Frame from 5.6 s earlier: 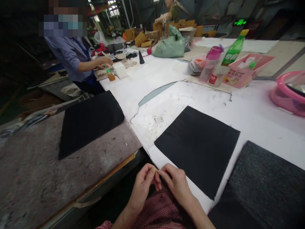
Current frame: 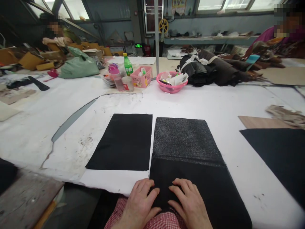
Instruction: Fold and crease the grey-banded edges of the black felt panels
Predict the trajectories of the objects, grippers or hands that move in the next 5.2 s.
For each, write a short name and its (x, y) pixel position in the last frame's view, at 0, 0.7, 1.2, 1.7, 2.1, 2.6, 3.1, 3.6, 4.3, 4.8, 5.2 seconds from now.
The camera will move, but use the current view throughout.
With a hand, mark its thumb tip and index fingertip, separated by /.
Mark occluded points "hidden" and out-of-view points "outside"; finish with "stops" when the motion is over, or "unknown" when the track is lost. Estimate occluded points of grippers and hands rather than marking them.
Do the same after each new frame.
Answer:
left hand: (155, 204)/(159, 191) (161, 209)/(165, 185) (159, 195)/(161, 187) (159, 193)/(160, 188) (155, 167)/(158, 163) (156, 163)/(157, 157) (157, 163)/(156, 156) (156, 163)/(157, 160) (156, 163)/(155, 162) (156, 164)/(155, 165) (156, 164)/(154, 165)
right hand: (172, 195)/(170, 189) (198, 208)/(194, 207) (170, 168)/(168, 166) (163, 163)/(162, 161) (163, 162)/(162, 162) (163, 162)/(163, 164) (164, 163)/(163, 165) (165, 162)/(163, 164) (165, 163)/(164, 163) (162, 164)/(160, 162) (162, 164)/(163, 160)

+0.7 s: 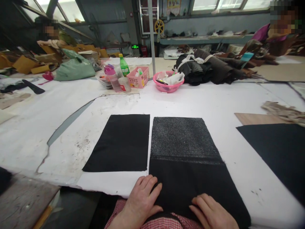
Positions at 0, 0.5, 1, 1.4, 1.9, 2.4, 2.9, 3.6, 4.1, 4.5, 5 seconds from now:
left hand: (160, 209)/(163, 184) (158, 195)/(160, 186) (158, 192)/(158, 187) (153, 167)/(156, 162) (155, 163)/(155, 156) (155, 163)/(154, 156) (154, 163)/(155, 159) (154, 163)/(153, 162) (154, 163)/(153, 165) stops
right hand: (197, 205)/(193, 205) (169, 167)/(166, 165) (161, 162)/(160, 161) (161, 161)/(160, 161) (161, 161)/(161, 163) (162, 162)/(161, 164) (163, 162)/(161, 163) (163, 162)/(162, 163) (160, 164)/(158, 162) stops

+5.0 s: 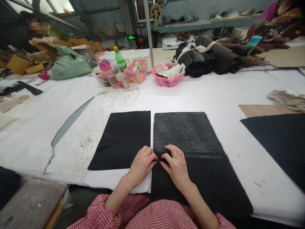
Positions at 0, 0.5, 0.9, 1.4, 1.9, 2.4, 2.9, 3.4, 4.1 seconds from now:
right hand: (163, 161)/(162, 158) (165, 160)/(169, 159) (179, 160)/(185, 159) (221, 163)/(230, 165) (200, 158)/(200, 155) (164, 159)/(164, 157) stops

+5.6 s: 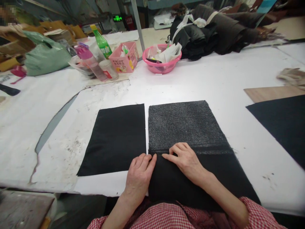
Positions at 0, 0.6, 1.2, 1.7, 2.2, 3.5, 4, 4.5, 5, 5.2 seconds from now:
left hand: (151, 165)/(156, 156) (155, 165)/(161, 156) (156, 165)/(163, 155) (159, 164)/(168, 155) (162, 165)/(172, 156) (171, 166)/(177, 160) (172, 166)/(176, 160) (171, 166)/(177, 158) (171, 165)/(179, 157) (172, 165)/(181, 156)
right hand: (168, 158)/(163, 156) (170, 158)/(164, 155) (175, 158)/(169, 155) (182, 157)/(175, 155) (183, 159)/(177, 155) (189, 158)/(184, 154) (183, 157)/(180, 156) (187, 158)/(181, 156) (191, 159)/(186, 156) (194, 158)/(188, 156)

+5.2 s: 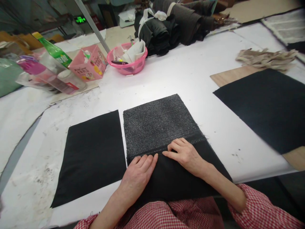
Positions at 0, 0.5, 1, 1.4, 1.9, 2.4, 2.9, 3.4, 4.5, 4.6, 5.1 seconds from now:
left hand: (149, 167)/(157, 156) (150, 166)/(160, 155) (154, 165)/(164, 154) (156, 163)/(167, 153) (160, 161)/(172, 152) (164, 159)/(175, 150) (168, 159)/(179, 150) (172, 158)/(183, 149) (179, 156)/(191, 147) (179, 156)/(191, 147) (182, 155)/(193, 146)
right hand: (168, 155)/(163, 153) (171, 155)/(166, 153) (178, 153)/(173, 151) (182, 152)/(176, 150) (185, 151)/(179, 149) (190, 150)/(184, 149) (192, 150)/(186, 148) (197, 149)/(190, 146) (207, 146)/(199, 144) stops

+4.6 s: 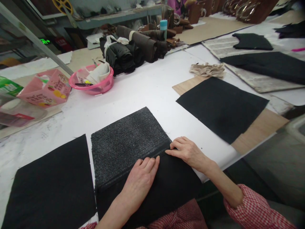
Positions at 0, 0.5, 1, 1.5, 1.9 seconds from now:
left hand: (150, 169)/(159, 157) (152, 167)/(162, 156) (156, 165)/(165, 154) (158, 164)/(167, 153) (160, 162)/(169, 151)
right hand: (172, 152)/(166, 152) (173, 152)/(167, 151) (175, 151)/(170, 150) (176, 150)/(170, 150) (177, 148)/(171, 148)

